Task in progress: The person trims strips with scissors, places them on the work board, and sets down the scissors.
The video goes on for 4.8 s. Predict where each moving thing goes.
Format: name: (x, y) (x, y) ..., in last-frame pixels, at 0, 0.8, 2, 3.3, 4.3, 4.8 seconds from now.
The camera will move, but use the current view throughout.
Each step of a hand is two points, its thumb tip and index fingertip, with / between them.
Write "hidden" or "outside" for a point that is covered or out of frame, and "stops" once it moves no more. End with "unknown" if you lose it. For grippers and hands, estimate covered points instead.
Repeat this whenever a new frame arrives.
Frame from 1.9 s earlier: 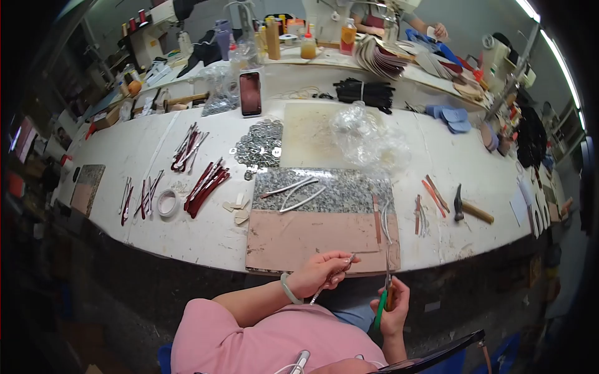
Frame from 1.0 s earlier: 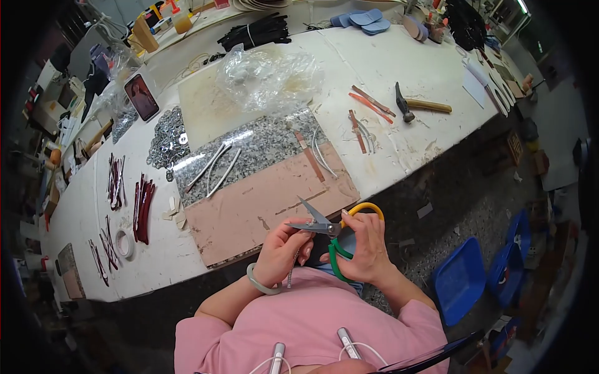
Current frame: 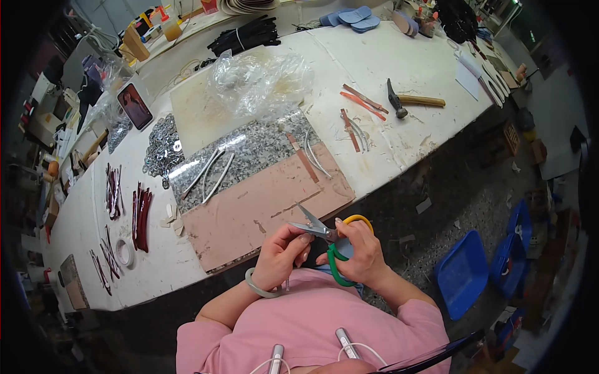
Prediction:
scissors with green and yellow handles: (332, 236) (354, 251) (347, 241) (354, 224) (342, 231) (342, 232)
thin silver strip: (292, 261) (307, 260) (281, 249) (298, 250) (305, 256) (305, 256)
left hand: (305, 236)/(311, 234) (328, 241)/(336, 239) (280, 224)/(294, 214) (305, 222)/(320, 215) (312, 229)/(322, 220) (315, 235)/(324, 223)
right hand: (321, 259)/(339, 221) (342, 273)/(361, 245) (331, 264)/(340, 236) (345, 243)/(364, 213) (336, 253)/(355, 218) (334, 254)/(354, 218)

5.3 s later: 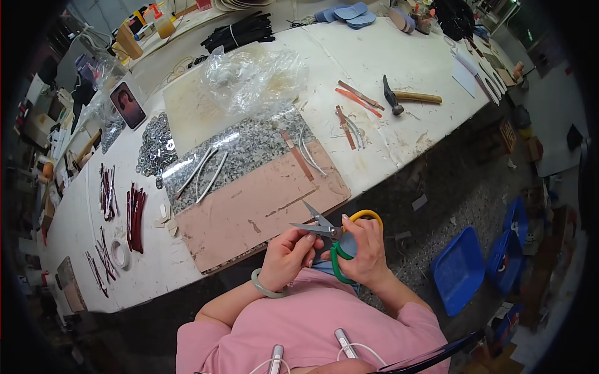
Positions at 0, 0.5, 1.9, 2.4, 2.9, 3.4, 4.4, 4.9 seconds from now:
scissors with green and yellow handles: (337, 234) (334, 235) (338, 241) (369, 228) (353, 237) (349, 232) (345, 230) (345, 236)
thin silver strip: (299, 256) (299, 255) (306, 250) (274, 225) (235, 197) (207, 175) stops
thin silver strip: (214, 179) (214, 179) (214, 179) (214, 179) (214, 179) (246, 192) (306, 247) (310, 255)
left hand: (310, 236)/(318, 234) (310, 238)/(316, 236) (316, 242)/(319, 232) (272, 220)/(280, 207) (203, 159)/(200, 159) (251, 189)/(252, 182) (320, 236)/(329, 227) (321, 241)/(328, 239)
right hand: (326, 254)/(346, 218) (323, 254)/(342, 220) (324, 261)/(345, 231) (355, 243)/(366, 225) (340, 247)/(351, 229) (333, 249)/(352, 222) (330, 253)/(357, 215) (330, 256)/(355, 220)

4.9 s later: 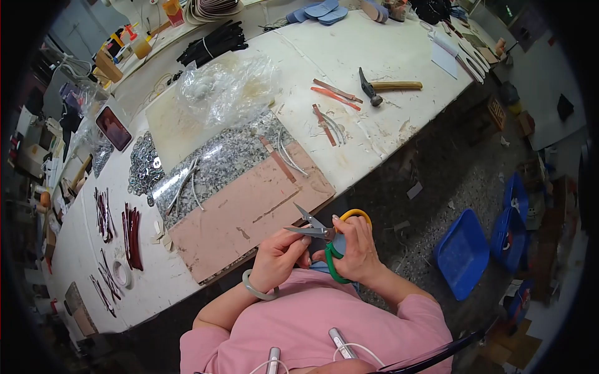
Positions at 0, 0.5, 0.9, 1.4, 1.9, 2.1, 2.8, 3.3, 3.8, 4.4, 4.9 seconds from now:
scissors with green and yellow handles: (329, 234) (329, 233) (327, 233) (331, 236) (346, 255) (348, 257) (374, 224) (341, 243) (323, 232) (330, 238) (331, 241)
thin silver strip: (297, 256) (295, 262) (295, 256) (300, 251) (327, 243) (332, 243) (329, 255) (268, 249) (281, 259) (299, 248) (302, 247)
left hand: (306, 241)/(313, 238) (305, 240)/(312, 242) (304, 242)/(310, 242) (308, 244)/(313, 243) (324, 245)/(332, 237) (328, 246)/(336, 237) (321, 258)/(326, 246) (266, 226)/(277, 212) (291, 239)/(301, 230) (306, 245)/(312, 245) (309, 248)/(314, 252)
right hand: (317, 256)/(337, 217) (317, 258)/(337, 217) (316, 256)/(334, 218) (318, 255)/(340, 221) (336, 267)/(344, 246) (346, 265)/(342, 259) (351, 239)/(360, 219) (326, 264)/(336, 237) (312, 257)/(330, 218) (320, 264)/(337, 221) (320, 267)/(336, 228)

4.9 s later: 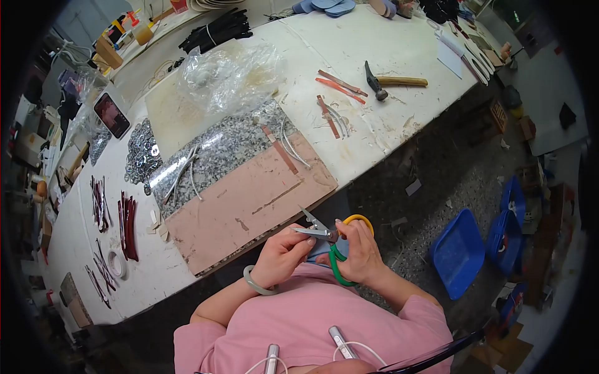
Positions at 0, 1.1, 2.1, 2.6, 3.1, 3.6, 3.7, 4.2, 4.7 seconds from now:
scissors with green and yellow handles: (333, 236) (333, 235) (338, 253) (353, 246) (343, 241) (337, 247) (336, 247) (336, 247) (342, 255)
thin silver strip: (304, 241) (309, 239) (320, 239) (318, 235) (177, 166) (179, 160) (179, 159) hidden hidden
left hand: (311, 242)/(316, 246) (315, 243)/(317, 237) (320, 239)/(322, 240) (318, 236)/(324, 237) (184, 174)/(181, 164) (189, 162)/(185, 157) (189, 162)/(185, 157) (201, 169)/(187, 152) (340, 240)/(344, 241)
right hand: (320, 261)/(338, 222) (319, 259)/(339, 222) (331, 270)/(339, 252) (363, 251)/(343, 247) (354, 248)/(333, 240) (346, 254)/(327, 245) (345, 254)/(326, 245) (352, 257)/(322, 242) (372, 257)/(325, 254)

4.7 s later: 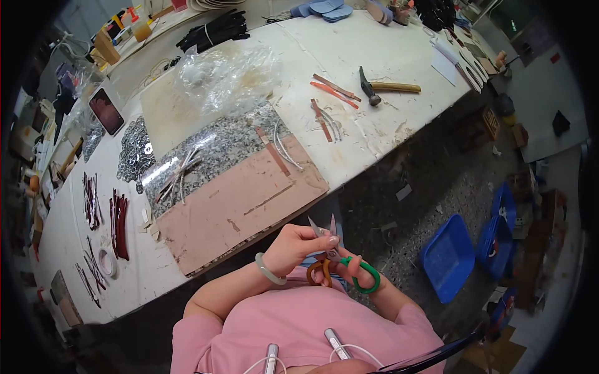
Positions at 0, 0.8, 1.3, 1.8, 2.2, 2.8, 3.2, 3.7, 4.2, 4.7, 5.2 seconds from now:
scissors with green and yellow handles: (333, 256) (371, 260) (396, 248) (376, 248) (370, 244) (346, 227) (339, 221) (340, 224) (339, 226) (346, 245) (352, 240)
pair of thin silver strips: (283, 149) (283, 149) (283, 149) (282, 167) (281, 186) (279, 217) (297, 245) (300, 246) (303, 244) (315, 243) (314, 246)
flat reddish-brown strip: (272, 151) (272, 151) (272, 151) (272, 151) (282, 168) (267, 168) stops
left hand: (332, 241)/(335, 243) (348, 213)/(351, 229) (343, 236)/(351, 225) (287, 162)/(295, 155) (273, 163)/(280, 157) (284, 201)/(293, 193) (306, 225)/(317, 214) (312, 232)/(321, 218) (315, 230)/(320, 230) (328, 233)/(332, 234) (329, 240)/(329, 241)
right hand: (363, 259)/(317, 256) (400, 259)/(356, 263) (425, 250)/(378, 248) (406, 251)/(358, 251) (401, 247)/(353, 247) (340, 255)/(341, 216) (322, 247)/(350, 204) (324, 246)/(350, 205) (324, 249)/(349, 212) (338, 266)/(347, 240) (337, 262)/(360, 228)

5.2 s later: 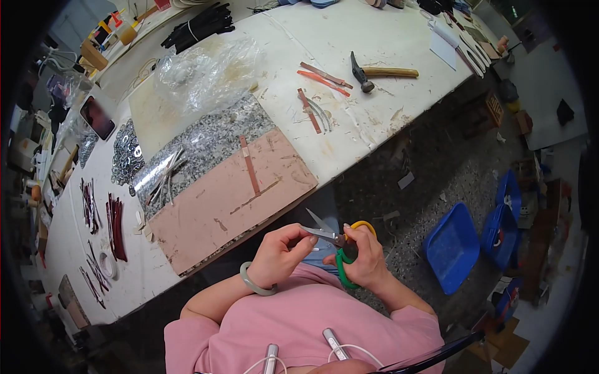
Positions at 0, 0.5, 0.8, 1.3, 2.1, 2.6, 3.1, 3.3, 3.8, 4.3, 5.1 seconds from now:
scissors with green and yellow handles: (340, 240) (364, 235) (350, 241) (338, 234) (338, 234) (335, 235) (335, 235) (335, 235) (365, 233) (339, 225) (342, 235)
pair of thin silver strips: (299, 247) (298, 244) (300, 243) (296, 252) (297, 250) (293, 249) (291, 249) (291, 249) (292, 251) (318, 256) (293, 236)
left hand: (313, 241)/(314, 242) (307, 228)/(319, 229) (305, 226)/(316, 221) (306, 233)/(316, 228) (308, 235)/(317, 230) (306, 233)/(308, 234) (306, 233)/(305, 231) (306, 233)/(306, 230) (310, 234)/(317, 233) (322, 258)/(323, 266) (282, 224)/(289, 209)
right hand: (325, 262)/(348, 228) (347, 250)/(362, 231) (331, 261)/(354, 227) (324, 255)/(349, 221) (323, 253)/(349, 218) (323, 256)/(343, 223) (323, 255)/(344, 223) (322, 255)/(344, 224) (346, 245)/(358, 230) (321, 244)/(328, 219) (313, 254)/(328, 228)

